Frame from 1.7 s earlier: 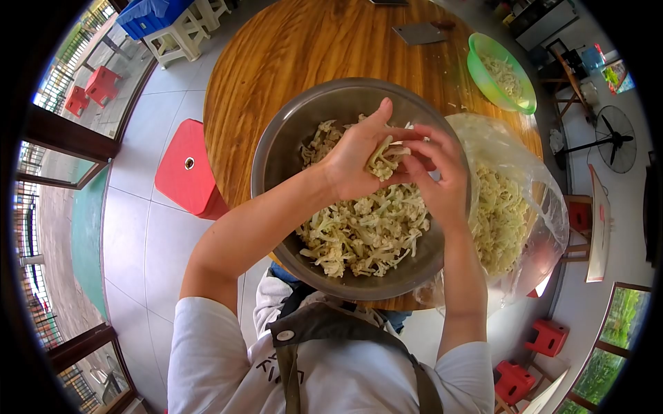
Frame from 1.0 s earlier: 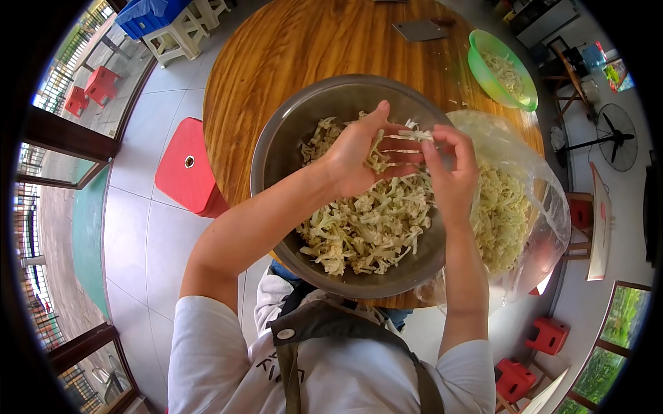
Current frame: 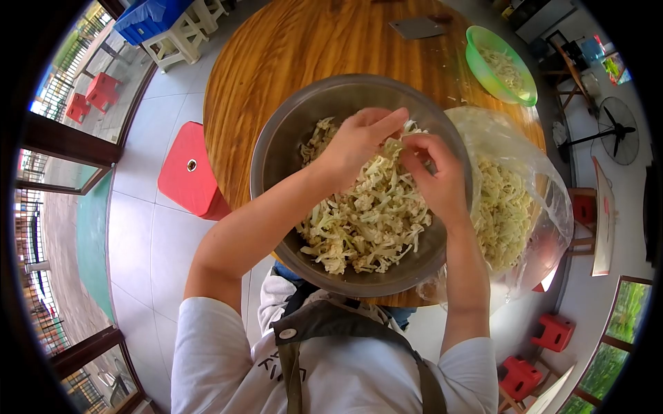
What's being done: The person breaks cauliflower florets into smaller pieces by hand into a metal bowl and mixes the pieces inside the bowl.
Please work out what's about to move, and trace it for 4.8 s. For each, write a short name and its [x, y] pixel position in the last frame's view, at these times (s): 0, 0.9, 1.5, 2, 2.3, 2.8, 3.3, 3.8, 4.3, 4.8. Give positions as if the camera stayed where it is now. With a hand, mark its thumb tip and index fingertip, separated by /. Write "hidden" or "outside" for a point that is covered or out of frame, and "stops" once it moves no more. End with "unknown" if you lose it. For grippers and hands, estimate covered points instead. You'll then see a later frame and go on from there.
handful of cauliflower florets: hidden hidden hidden hidden hidden hidden hidden hidden [382, 157] [376, 109]
left hand: [402, 111]/[395, 114] [398, 147]/[390, 107] [404, 145]/[408, 122] [400, 141]/[394, 124] [389, 244]/[410, 223] [386, 248]/[404, 237] [383, 247]/[402, 238] [377, 259]/[397, 250] [392, 162]/[409, 149] [374, 96]/[389, 100]
right hand: [405, 155]/[405, 143] [413, 148]/[413, 141] [425, 145]/[418, 139] [429, 137]/[435, 119] [427, 137]/[432, 123] [423, 141]/[426, 127] [418, 146]/[423, 130] [417, 148]/[421, 134] [424, 126]/[419, 119] [397, 90]/[398, 78]

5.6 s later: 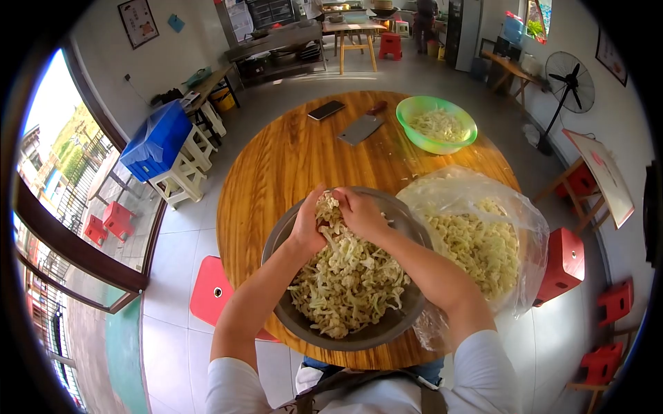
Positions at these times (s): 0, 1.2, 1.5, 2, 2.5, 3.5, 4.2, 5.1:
handful of cauliflower florets: [328, 209] [320, 218] [322, 218] [314, 212] [319, 211] [315, 211] [327, 212] [323, 211]
left hand: [321, 189]/[335, 192] [318, 197]/[330, 198] [319, 197]/[335, 193] [309, 198]/[325, 192] [312, 201]/[325, 197] [309, 197]/[320, 199] [322, 197]/[335, 199] [325, 203]/[331, 205]
right hand: [338, 199]/[336, 191] [344, 196]/[336, 194] [347, 192]/[342, 194] [360, 179]/[357, 182] [343, 191]/[345, 198] [336, 203]/[341, 201] [345, 195]/[339, 190] [341, 198]/[341, 189]

